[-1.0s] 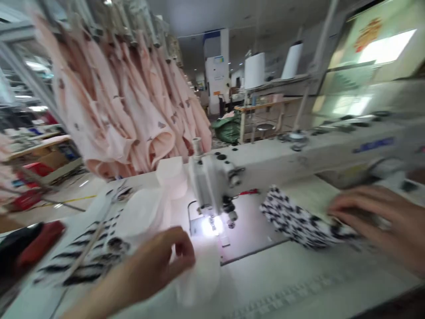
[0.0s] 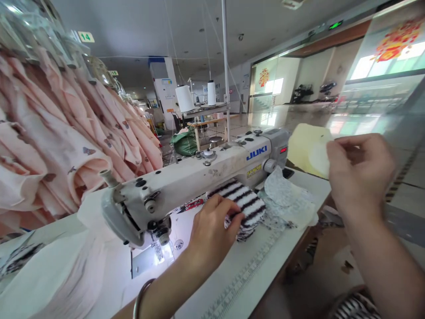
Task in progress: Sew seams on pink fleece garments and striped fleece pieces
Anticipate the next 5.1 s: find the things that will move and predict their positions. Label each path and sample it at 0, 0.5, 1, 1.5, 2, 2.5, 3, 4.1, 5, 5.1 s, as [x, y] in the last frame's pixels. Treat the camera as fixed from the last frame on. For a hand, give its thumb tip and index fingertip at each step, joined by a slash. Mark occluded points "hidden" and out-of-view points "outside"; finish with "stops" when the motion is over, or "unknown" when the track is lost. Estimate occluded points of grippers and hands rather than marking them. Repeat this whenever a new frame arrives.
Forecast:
pale yellow pattern template: [309, 150] [288, 194] [288, 194] [288, 194] hidden hidden hidden hidden hidden hidden
black-and-white striped fleece piece: [240, 202] [228, 257] [182, 302] outside outside outside outside outside [150, 300] [148, 300]
left hand: [239, 215]/[239, 212] [208, 261]/[206, 275] unknown
right hand: [321, 148]/[322, 149] [273, 245]/[258, 263] unknown

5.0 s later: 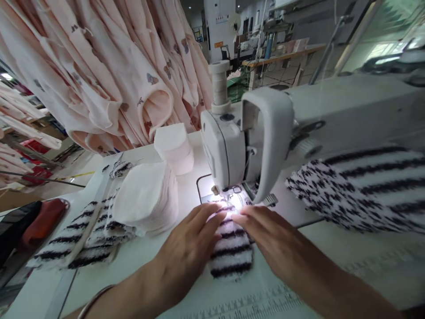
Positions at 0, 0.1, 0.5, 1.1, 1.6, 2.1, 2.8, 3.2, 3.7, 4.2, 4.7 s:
black-and-white striped fleece piece: [230, 241] [227, 240] [227, 241] [223, 236] [217, 215] [206, 199] [206, 212] [217, 217] [225, 220] [221, 214] [218, 215]
left hand: [217, 235]/[231, 221] [217, 244]/[227, 241] [217, 251]/[220, 260] [220, 265]/[237, 267] [217, 234]/[226, 234] [213, 220]/[219, 220] [212, 218]/[220, 217] [215, 228]/[222, 223] [224, 234]/[229, 227] [231, 242]/[238, 236] [231, 248]/[241, 247]
right hand: [258, 231]/[231, 221] [260, 230]/[236, 232] [253, 225]/[242, 234] [255, 298]/[235, 266] [241, 258]/[223, 236] [251, 231]/[224, 216] [248, 247]/[223, 222] [256, 240]/[226, 217] [258, 223]/[230, 212] [290, 250]/[250, 228] [279, 266]/[240, 237]

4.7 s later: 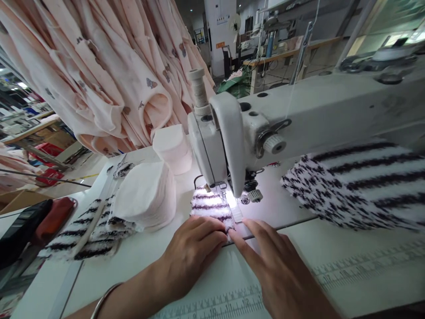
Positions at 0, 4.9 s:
black-and-white striped fleece piece: [212, 213] [83, 226]
thin white lining piece: [139, 191] [182, 246]
left hand: [222, 243]/[232, 242] [184, 217]/[182, 224]
right hand: [269, 261]/[232, 234] outside

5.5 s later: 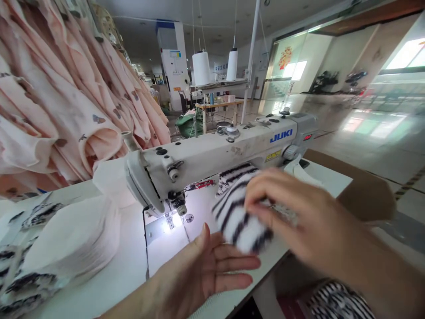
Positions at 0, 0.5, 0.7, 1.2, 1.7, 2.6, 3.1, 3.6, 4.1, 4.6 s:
black-and-white striped fleece piece: [242, 213] [164, 274] [163, 285] [165, 289] [166, 289] [167, 275] [164, 263] [164, 260] [161, 262] [159, 261]
left hand: [215, 230]/[239, 238] [159, 255]/[162, 243] [158, 261]/[160, 253] [163, 265]/[166, 255] [167, 245]/[164, 249] [162, 271]/[176, 247] [161, 252]/[172, 230] [154, 261]/[164, 251] [148, 271]/[152, 278] [155, 281]/[161, 280]
right hand: [251, 206]/[250, 214] [182, 267]/[169, 252] [175, 273]/[167, 261] [183, 292]/[173, 270] [188, 294]/[174, 265] [185, 269]/[172, 254] [185, 246]/[169, 237] [193, 245]/[170, 243] [185, 246]/[174, 259] [205, 268]/[187, 275]

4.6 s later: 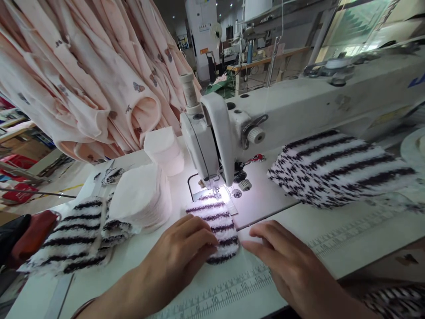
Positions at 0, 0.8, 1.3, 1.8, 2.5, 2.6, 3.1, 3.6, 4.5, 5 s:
black-and-white striped fleece piece: [214, 229] [215, 228] [212, 226] [205, 211] [197, 196] [198, 197] [196, 205] [208, 205] [215, 210] [209, 209]
left hand: [213, 246]/[219, 246] [218, 252]/[235, 252] [215, 253]/[232, 255] [206, 229]/[221, 232] [205, 212]/[213, 212] [205, 212]/[212, 212] [204, 209]/[215, 208] [208, 213]/[210, 212] [211, 216]/[216, 209] [215, 228]/[218, 232]
right hand: [268, 246]/[245, 247] [260, 268]/[240, 260] unknown

